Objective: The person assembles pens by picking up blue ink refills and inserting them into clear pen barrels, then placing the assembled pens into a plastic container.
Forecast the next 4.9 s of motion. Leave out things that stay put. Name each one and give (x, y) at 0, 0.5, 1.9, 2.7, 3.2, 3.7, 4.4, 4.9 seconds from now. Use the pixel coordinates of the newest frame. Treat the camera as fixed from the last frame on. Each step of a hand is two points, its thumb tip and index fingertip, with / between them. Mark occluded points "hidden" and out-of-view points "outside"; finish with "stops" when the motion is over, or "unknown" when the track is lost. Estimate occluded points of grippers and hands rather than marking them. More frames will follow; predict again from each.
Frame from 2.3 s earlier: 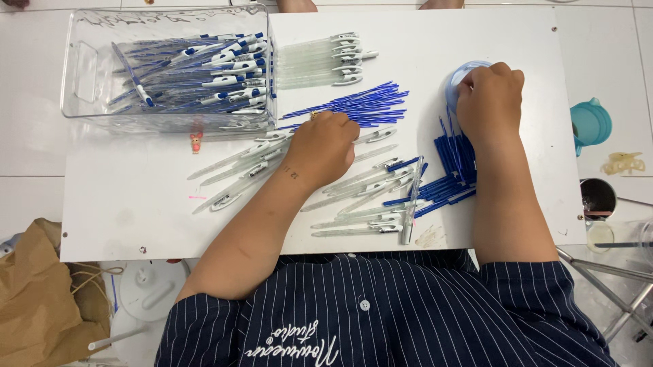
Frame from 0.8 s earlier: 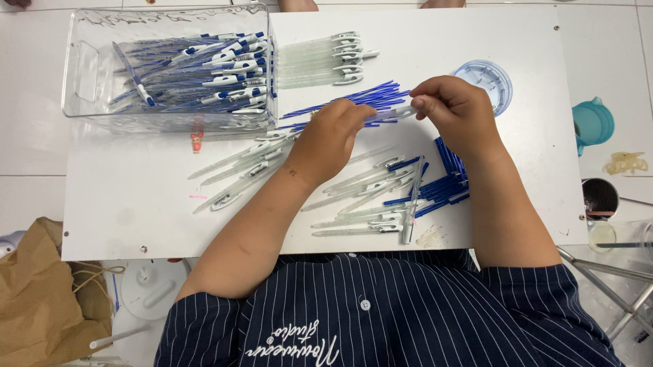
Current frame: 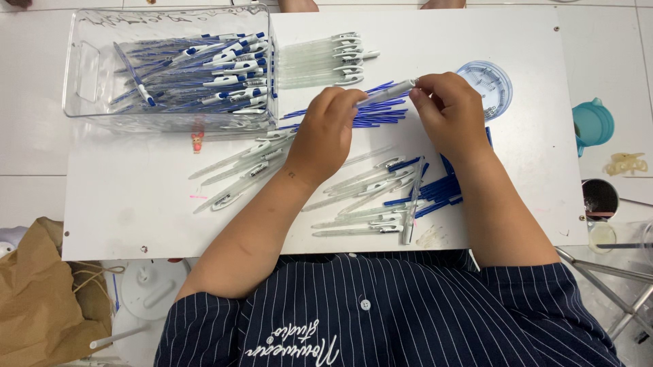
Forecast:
clear pen barrel with white clip: (373, 98) (366, 89) (353, 94) (366, 105) (368, 116) (369, 115) (373, 115) (375, 123)
thin blue ink refill: hidden (368, 116) (432, 74) hidden hidden hidden hidden hidden
dark blue pen plunger: hidden hidden hidden hidden (440, 144) (425, 117) (415, 105) hidden
left hand: (350, 106)/(365, 94) (344, 100)/(360, 87) (319, 114)/(348, 91) (352, 115)/(361, 103) (358, 124)/(360, 122) (359, 122)/(361, 116) (358, 125)/(377, 103) (370, 126)/(375, 117)
right hand: (418, 89)/(415, 85) (411, 111)/(406, 105) (476, 69)/(463, 69) (434, 90)/(435, 67) (440, 148)/(451, 146) (430, 124)/(428, 120) (418, 104)/(414, 105) (419, 95)/(399, 96)

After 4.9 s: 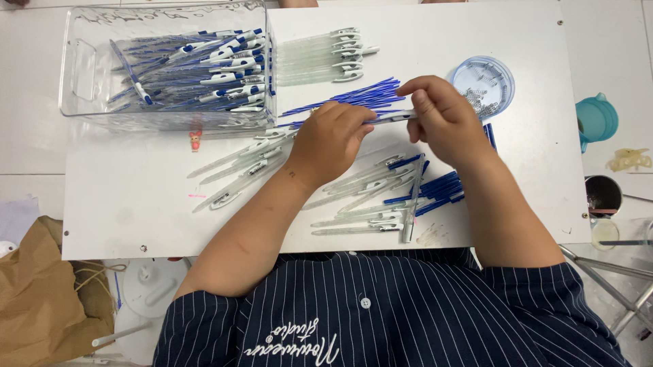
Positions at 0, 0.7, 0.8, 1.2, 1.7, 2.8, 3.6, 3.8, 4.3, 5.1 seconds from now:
clear pen barrel with white clip: (374, 120) (373, 113) (374, 115) (373, 101) hidden hidden hidden hidden hidden hidden
clear pen barrel with white clip: (361, 155) (361, 155) (361, 155) (361, 155) (361, 155) (359, 102) (361, 105) (370, 111) (367, 106) (365, 102)
dark blue pen plunger: (426, 137) (426, 137) (426, 137) (426, 137) (426, 137) (426, 137) (426, 137) (426, 137) (426, 137) (412, 100)
left hand: (369, 123)/(374, 114) (364, 117)/(369, 113) (366, 118)/(370, 113) (356, 109)/(370, 91) (205, 68)/(197, 31) (349, 121)/(370, 103) (355, 109)/(352, 119) (362, 113)/(357, 121) (359, 111)/(356, 113) (359, 110)/(360, 104)
right hand: (418, 91)/(399, 93) (420, 86)/(412, 115) (420, 85)/(414, 120) (444, 74)/(415, 95) (476, 65)/(465, 59) (467, 76)/(465, 76) (433, 88)/(425, 92) (422, 92)/(415, 96) (421, 87)/(418, 88) (419, 101)/(416, 97)

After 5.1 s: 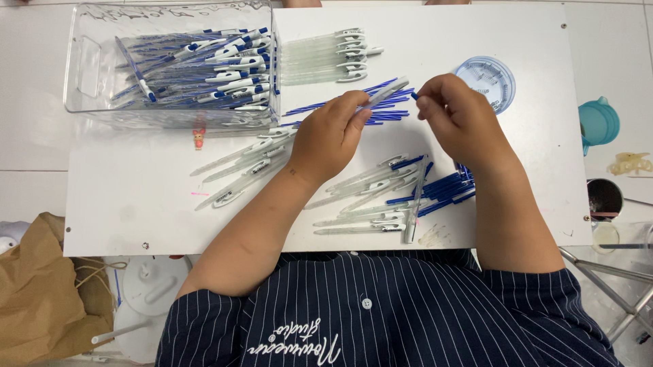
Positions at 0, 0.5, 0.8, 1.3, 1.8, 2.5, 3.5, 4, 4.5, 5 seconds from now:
clear pen barrel with white clip: (371, 101) (368, 99) (368, 99) (368, 100) (368, 98) (380, 116) (377, 108) (381, 120) stops
thin blue ink refill: hidden hidden hidden (378, 106) (460, 69) (406, 103) hidden hidden hidden hidden
dark blue pen plunger: (418, 100) (423, 115) (419, 103) (420, 103) (540, 56) (471, 79) (428, 91) (421, 111) (421, 101) hidden
left hand: (365, 109)/(366, 104) (362, 110)/(361, 108) (362, 112)/(361, 107) (360, 109)/(359, 106) (358, 110)/(361, 113) (374, 126)/(377, 117) (370, 119)/(374, 108) (375, 123)/(381, 114) stops
right hand: (425, 101)/(422, 98) (427, 122)/(420, 107) (418, 114)/(417, 101) (420, 104)/(414, 99) (524, 44)/(513, 55) (459, 77)/(450, 77) (438, 97)/(424, 86) (425, 106)/(420, 95) (432, 86)/(429, 94) (428, 78)/(421, 115)

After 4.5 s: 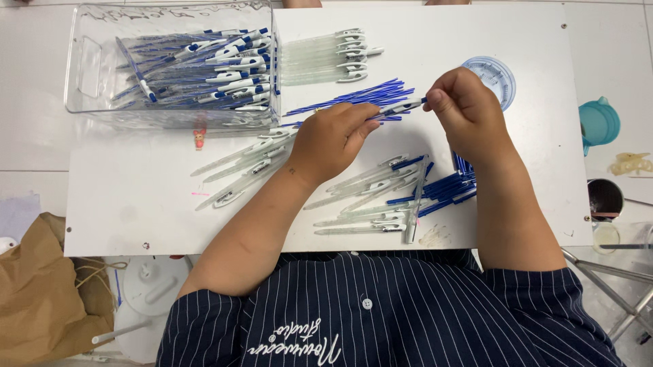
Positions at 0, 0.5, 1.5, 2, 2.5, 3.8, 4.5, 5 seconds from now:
clear pen barrel with white clip: (366, 172) (366, 172) (366, 172) (363, 156) (369, 123) (377, 118) (367, 103) (367, 105)
thin blue ink refill: hidden hidden hidden hidden hidden hidden (375, 106) (449, 77)
left hand: (373, 120)/(379, 111) (377, 122)/(378, 113) (387, 167)/(371, 149) (366, 158)/(362, 157) (362, 130)/(359, 125) (368, 125)/(379, 113) (356, 111)/(362, 102) (353, 121)/(365, 112)
right hand: (432, 86)/(429, 94) (428, 79)/(421, 116) (482, 66)/(478, 71) (464, 92)/(465, 90) (481, 71)/(479, 73) (416, 95)/(417, 93) (419, 112)/(415, 110) (510, 55)/(502, 59)

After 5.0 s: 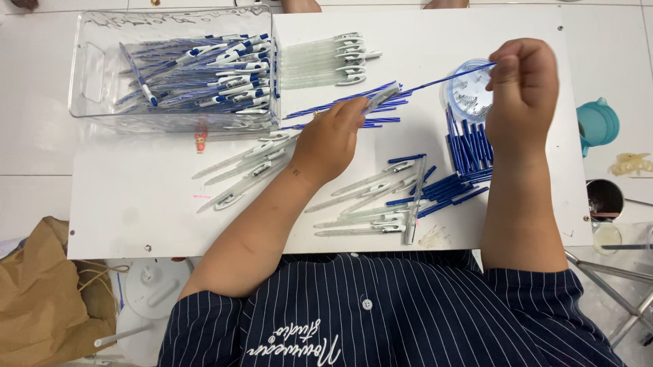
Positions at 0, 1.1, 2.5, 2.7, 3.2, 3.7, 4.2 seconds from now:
clear pen barrel with white clip: (366, 107) (376, 120) (377, 118) (378, 119) (380, 123) stops
thin blue ink refill: (447, 79) (378, 119) (379, 117) (380, 119) hidden hidden hidden
dark blue pen plunger: (407, 158) (407, 158) (447, 91) (456, 81) (429, 94) (420, 102) (410, 112)
left hand: (352, 123)/(364, 114) (365, 130)/(375, 118) (357, 133)/(377, 119) (358, 136)/(378, 118) (362, 137)/(379, 119) (362, 130)/(374, 117) (366, 129)/(377, 121)
right hand: (507, 57)/(499, 60) (432, 99)/(424, 90) (458, 86)/(455, 73) (477, 73)/(482, 68) (439, 89)/(433, 86) (434, 90)/(431, 102) (413, 95)/(413, 118)

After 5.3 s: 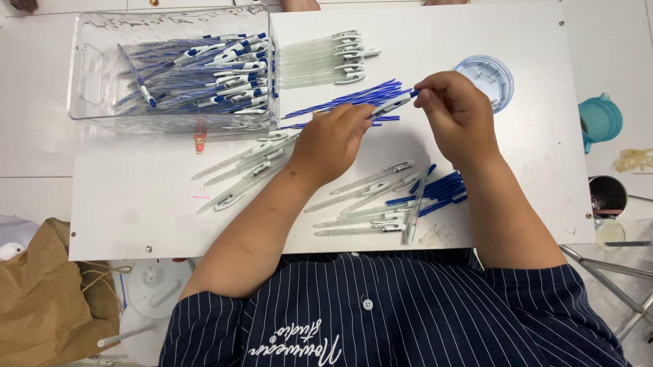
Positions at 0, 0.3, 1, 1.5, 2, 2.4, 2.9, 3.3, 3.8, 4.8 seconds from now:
clear pen barrel with white clip: (377, 112) (375, 116) (261, 49) hidden hidden hidden hidden hidden hidden hidden
clear pen barrel with white clip: (372, 177) (372, 177) (372, 177) (372, 177) (369, 166) (357, 141) (365, 118) (370, 111) (365, 105) (364, 111)
dark blue pen plunger: (413, 94) (411, 99) (298, 35) hidden hidden hidden hidden hidden hidden hidden
left hand: (366, 120)/(373, 110) (366, 123)/(372, 115) (242, 63)/(257, 46) (352, 111)/(361, 103) (368, 176)/(361, 160) (356, 140)/(353, 142) (358, 123)/(364, 118) (357, 120)/(369, 115) (357, 112)/(362, 104) (357, 115)/(361, 109)
right hand: (425, 87)/(418, 85) (421, 94)/(415, 97) (476, 73)/(461, 59) (466, 70)/(465, 67) (485, 74)/(483, 74) (466, 83)/(461, 78) (488, 70)/(481, 71) (435, 90)/(429, 92) (418, 90)/(415, 74) (418, 107)/(418, 106)

